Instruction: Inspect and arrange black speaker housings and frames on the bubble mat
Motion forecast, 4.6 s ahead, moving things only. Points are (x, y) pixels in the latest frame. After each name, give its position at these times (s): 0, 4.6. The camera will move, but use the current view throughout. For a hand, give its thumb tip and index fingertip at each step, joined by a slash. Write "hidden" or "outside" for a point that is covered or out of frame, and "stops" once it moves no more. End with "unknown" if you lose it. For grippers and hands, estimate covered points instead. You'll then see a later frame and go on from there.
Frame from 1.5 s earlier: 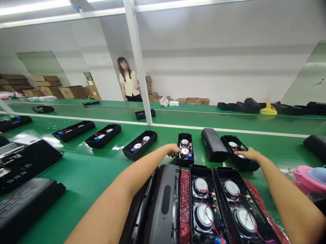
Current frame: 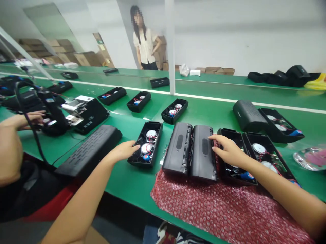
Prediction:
black speaker housing: (203, 153) (233, 170)
left hand: (140, 145)/(139, 145) (195, 193)/(198, 151)

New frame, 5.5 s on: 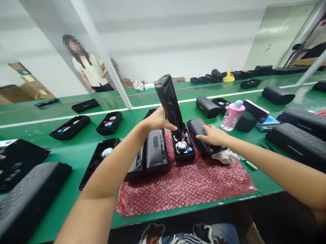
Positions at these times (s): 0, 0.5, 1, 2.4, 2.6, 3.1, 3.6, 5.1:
black speaker housing: (137, 161) (137, 161) (137, 161) (137, 161) (137, 161) (137, 161) (125, 158) (115, 132)
black patterned speaker cover: (170, 105) (181, 125) (183, 138) stops
left hand: (176, 128)/(182, 106) (191, 118)/(175, 117) (194, 133)/(177, 118) (193, 130)/(180, 120) (194, 123)/(183, 112) (178, 126)/(175, 115) (137, 149)/(126, 145) (142, 152)/(118, 132)
right hand: (198, 135)/(203, 126) (195, 136)/(201, 124) (195, 134)/(201, 124) (195, 133)/(202, 122) (197, 121)/(201, 111) (191, 125)/(196, 115) (152, 136)/(156, 128) (141, 137)/(158, 103)

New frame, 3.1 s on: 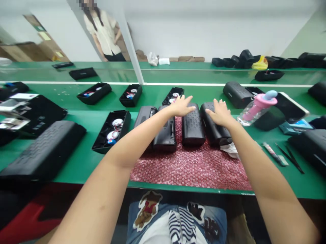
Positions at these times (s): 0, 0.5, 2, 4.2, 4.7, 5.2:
black speaker housing: (144, 119) (143, 131) (150, 105) hidden (123, 47) (129, 60)
black speaker housing: (166, 132) (165, 130) hidden (174, 87) stops
left hand: (191, 110)/(189, 97) (145, 125)/(134, 119) (154, 126)/(129, 100) unknown
right hand: (205, 111)/(212, 101) (161, 115)/(166, 107) (155, 110)/(180, 72) (152, 131)/(149, 99) (140, 141)/(162, 70) (141, 133)/(160, 76)

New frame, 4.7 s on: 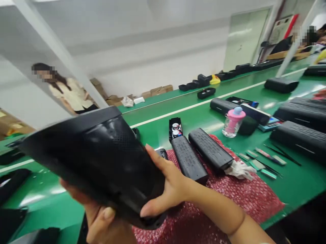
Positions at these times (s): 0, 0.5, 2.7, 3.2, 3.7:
black speaker housing: (99, 166) (108, 162) (162, 130) stops
black speaker housing: (162, 155) (162, 155) (163, 181) (162, 190) (155, 171)
right hand: outside/(147, 157) (143, 236)/(144, 147) (203, 130)/(199, 127) (155, 178)/(160, 156) (151, 170)/(157, 136)

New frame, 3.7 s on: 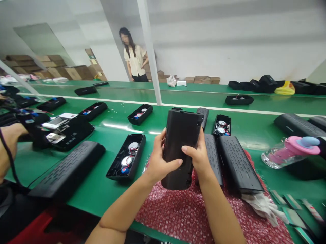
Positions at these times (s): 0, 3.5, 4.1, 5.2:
black speaker housing: (181, 150) (172, 138) (183, 139) (190, 136)
left hand: (184, 161)/(167, 130) (165, 134)/(183, 121) (175, 133)/(167, 113) (190, 148)/(178, 115)
right hand: (181, 147)/(195, 121) (188, 151)/(196, 127) (182, 147)/(191, 125) (183, 144)/(197, 124)

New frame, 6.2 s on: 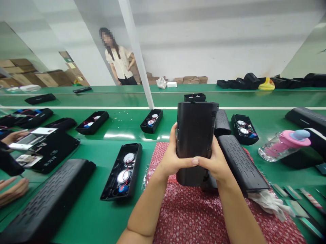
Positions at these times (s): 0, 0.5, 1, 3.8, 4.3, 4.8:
black speaker housing: (195, 144) (195, 144) (195, 144) (178, 153) (210, 237) (217, 236)
left hand: (200, 161)/(178, 121) (200, 161)/(180, 123) (200, 162)/(181, 125) (163, 133)/(157, 118) (172, 218)/(201, 189) (199, 233)/(210, 205)

